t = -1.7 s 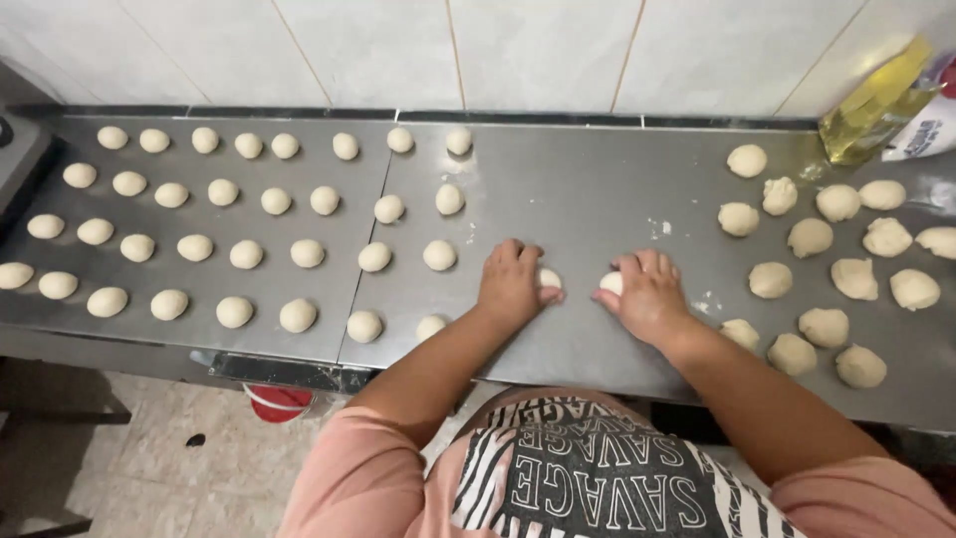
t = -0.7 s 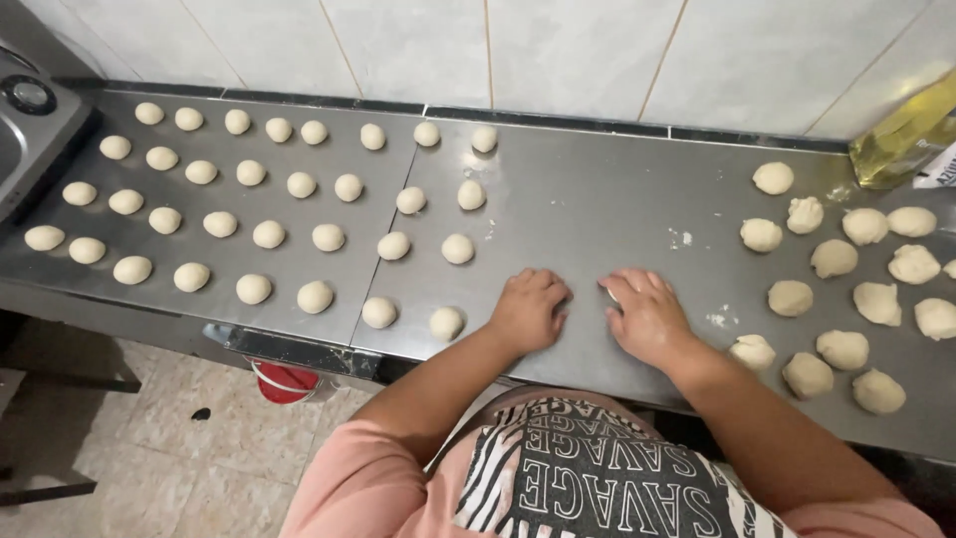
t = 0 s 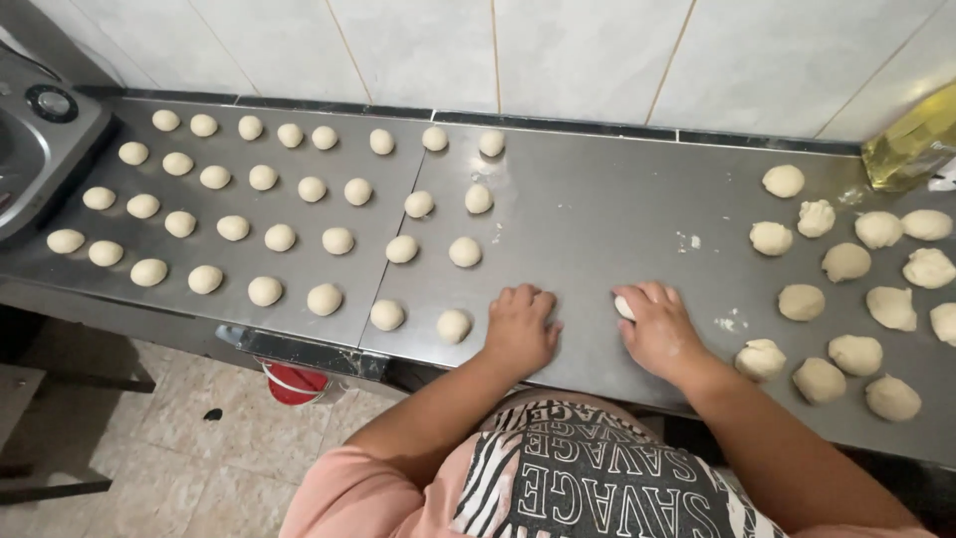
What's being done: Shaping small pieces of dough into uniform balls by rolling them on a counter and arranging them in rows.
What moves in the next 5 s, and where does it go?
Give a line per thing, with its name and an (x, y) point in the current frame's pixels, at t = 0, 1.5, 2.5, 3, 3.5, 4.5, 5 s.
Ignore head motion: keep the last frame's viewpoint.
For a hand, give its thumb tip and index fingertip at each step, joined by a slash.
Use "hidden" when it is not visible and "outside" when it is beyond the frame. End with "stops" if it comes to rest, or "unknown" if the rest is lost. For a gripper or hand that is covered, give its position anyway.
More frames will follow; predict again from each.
small dough ball: (547, 321) (541, 329) hidden hidden (554, 318) (524, 352) (516, 344)
small dough ball: (624, 306) (634, 315) (604, 287) (595, 269) (597, 295) (520, 252) (520, 252)
left hand: (558, 331)/(550, 304) (542, 346)/(542, 317) (571, 341)/(576, 314) (579, 308)/(572, 274) (556, 331)/(560, 308) (547, 371)/(545, 332) (713, 394)/(746, 358)
right hand: (620, 322)/(616, 292) (630, 337)/(640, 301) (595, 311)/(591, 276) (580, 284)/(592, 245) (597, 310)/(584, 283) (654, 315)/(665, 287) (823, 415)/(829, 361)

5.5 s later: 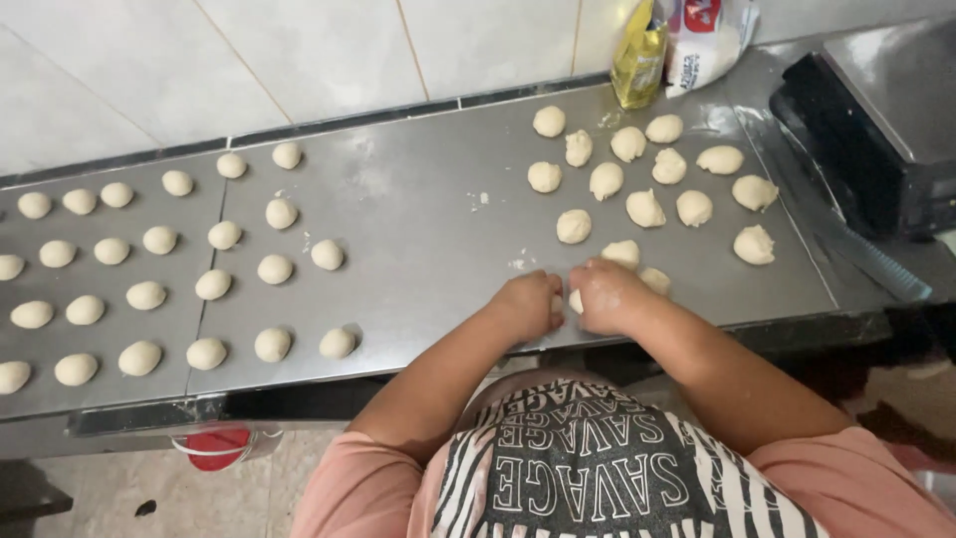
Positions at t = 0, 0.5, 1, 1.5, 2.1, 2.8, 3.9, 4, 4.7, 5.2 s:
small dough ball: (554, 302) (452, 305) (448, 317) (444, 330) (435, 326) (423, 321) hidden hidden hidden hidden
small dough ball: (578, 300) (532, 311) (490, 265) (518, 304) (535, 313) (531, 300) (451, 246) (465, 265) stops
left hand: (560, 321)/(556, 296) (463, 329)/(461, 307) (452, 239)/(439, 226) (457, 337)/(432, 325) (431, 346)/(433, 312) (421, 347)/(419, 324) (444, 257)/(434, 250) (451, 295)/(437, 287) (434, 291)/(418, 279) (412, 251)/(397, 240)
right hand: (583, 316)/(570, 289) (521, 335)/(525, 298) (468, 238)/(476, 225) (513, 317)/(523, 295) (536, 329)/(528, 305) (533, 319)/(526, 292) (448, 252)/(452, 242) (459, 274)/(464, 262) (451, 287)/(453, 270) (441, 250)/(452, 224)

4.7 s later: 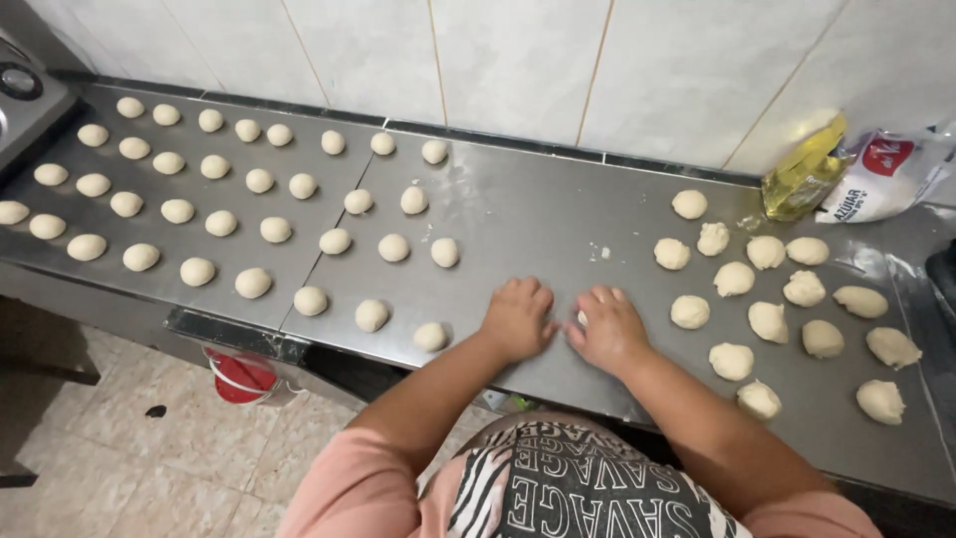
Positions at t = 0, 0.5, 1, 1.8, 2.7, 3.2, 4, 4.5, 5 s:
small dough ball: (583, 317) (587, 317) (613, 338) (586, 298) (569, 301) (574, 281) (565, 305) (572, 295) (598, 316)
left hand: (554, 326)/(542, 308) (542, 279)/(530, 264) (535, 345)/(521, 327) (542, 287)/(528, 256) (549, 308)/(546, 285) (550, 283)/(535, 258) (552, 300)/(543, 287) (546, 303)/(533, 275) (536, 325)/(525, 303)
right hand: (570, 327)/(578, 313) (572, 289)/(591, 269) (602, 352)/(620, 328) (570, 302)/(588, 268) (563, 310)/(557, 288) (558, 285)/(569, 253) (554, 312)/(551, 286) (561, 298)/(572, 272) (593, 330)/(609, 307)

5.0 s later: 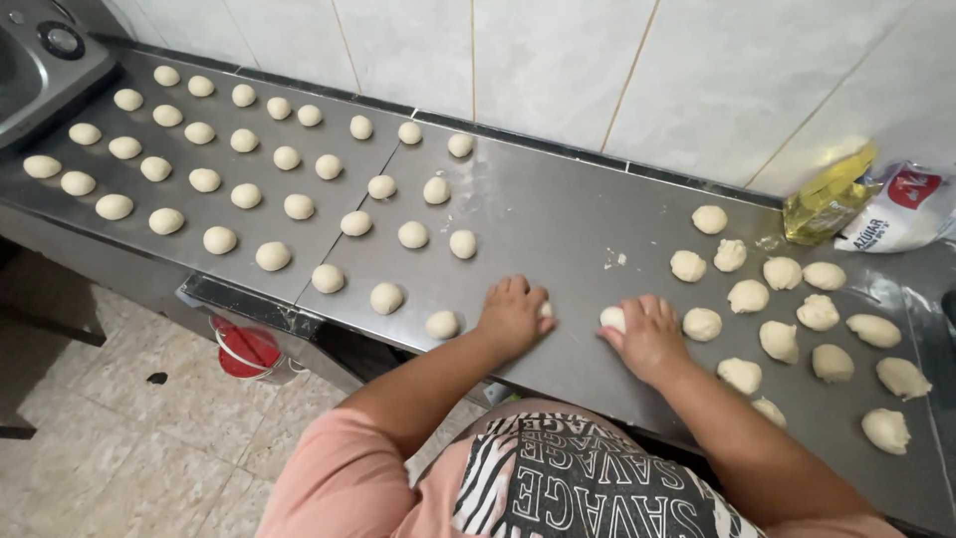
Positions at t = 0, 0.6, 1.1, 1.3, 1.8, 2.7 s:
small dough ball: (544, 309) (540, 322) hidden hidden hidden (488, 196)
small dough ball: (614, 318) (623, 329) (609, 322) (599, 310) (521, 123) (511, 154)
left hand: (551, 322)/(541, 300) (540, 333)/(543, 309) (557, 335)/(564, 327) (548, 320)/(560, 309) (496, 195)/(495, 195) (646, 282)/(672, 248)
right hand: (607, 331)/(625, 311) (617, 344)/(631, 317) (618, 338)/(599, 311) (598, 327)/(587, 303) (513, 135)/(528, 108) (755, 306)/(761, 294)

